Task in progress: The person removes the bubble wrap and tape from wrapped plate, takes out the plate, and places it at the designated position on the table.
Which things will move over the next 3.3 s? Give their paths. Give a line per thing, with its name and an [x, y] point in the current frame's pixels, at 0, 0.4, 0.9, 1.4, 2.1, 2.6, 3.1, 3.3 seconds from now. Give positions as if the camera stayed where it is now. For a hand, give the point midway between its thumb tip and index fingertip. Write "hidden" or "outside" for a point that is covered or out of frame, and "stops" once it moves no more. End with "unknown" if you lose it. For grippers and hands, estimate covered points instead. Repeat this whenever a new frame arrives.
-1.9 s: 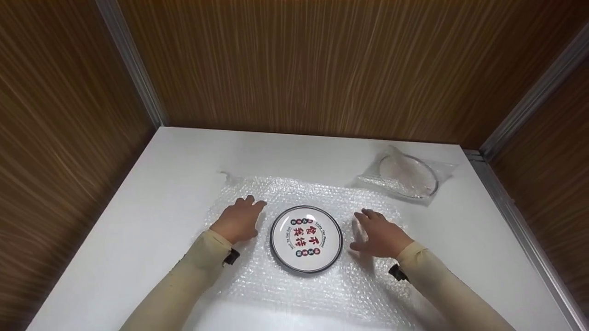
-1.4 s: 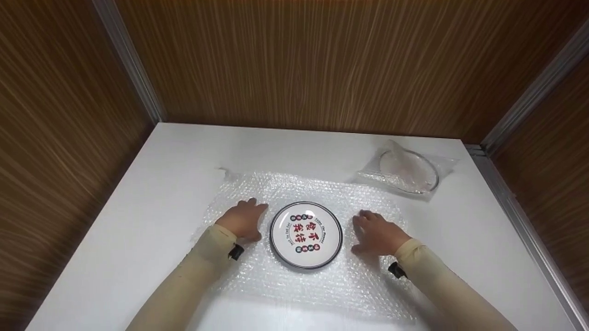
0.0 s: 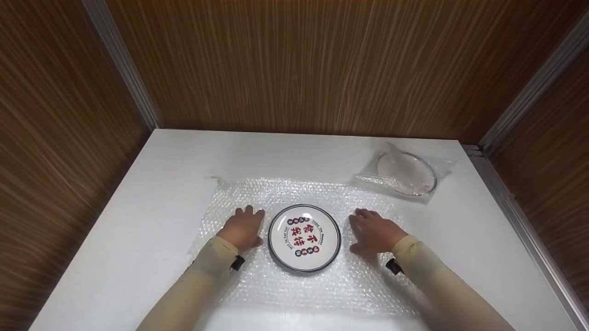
white plate with red characters: [304, 237] [304, 237] [304, 237] [304, 238] [304, 238] [305, 237] [320, 234] [338, 228]
right hand: [356, 231] [347, 223] [341, 228] [340, 234] [341, 233] [341, 233] [357, 227] [376, 222]

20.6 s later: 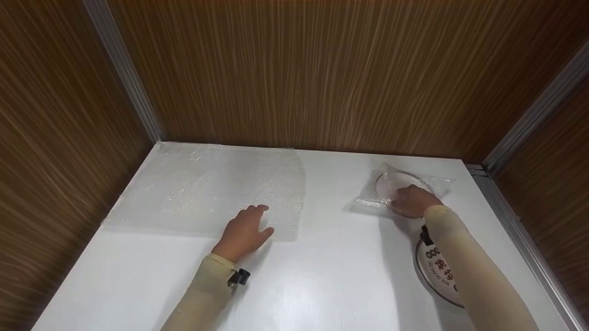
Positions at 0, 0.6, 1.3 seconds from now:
bubble-wrapped pinkish plate: [405, 193] [393, 198] [365, 215]
right hand: [397, 194] [386, 202] [365, 227]

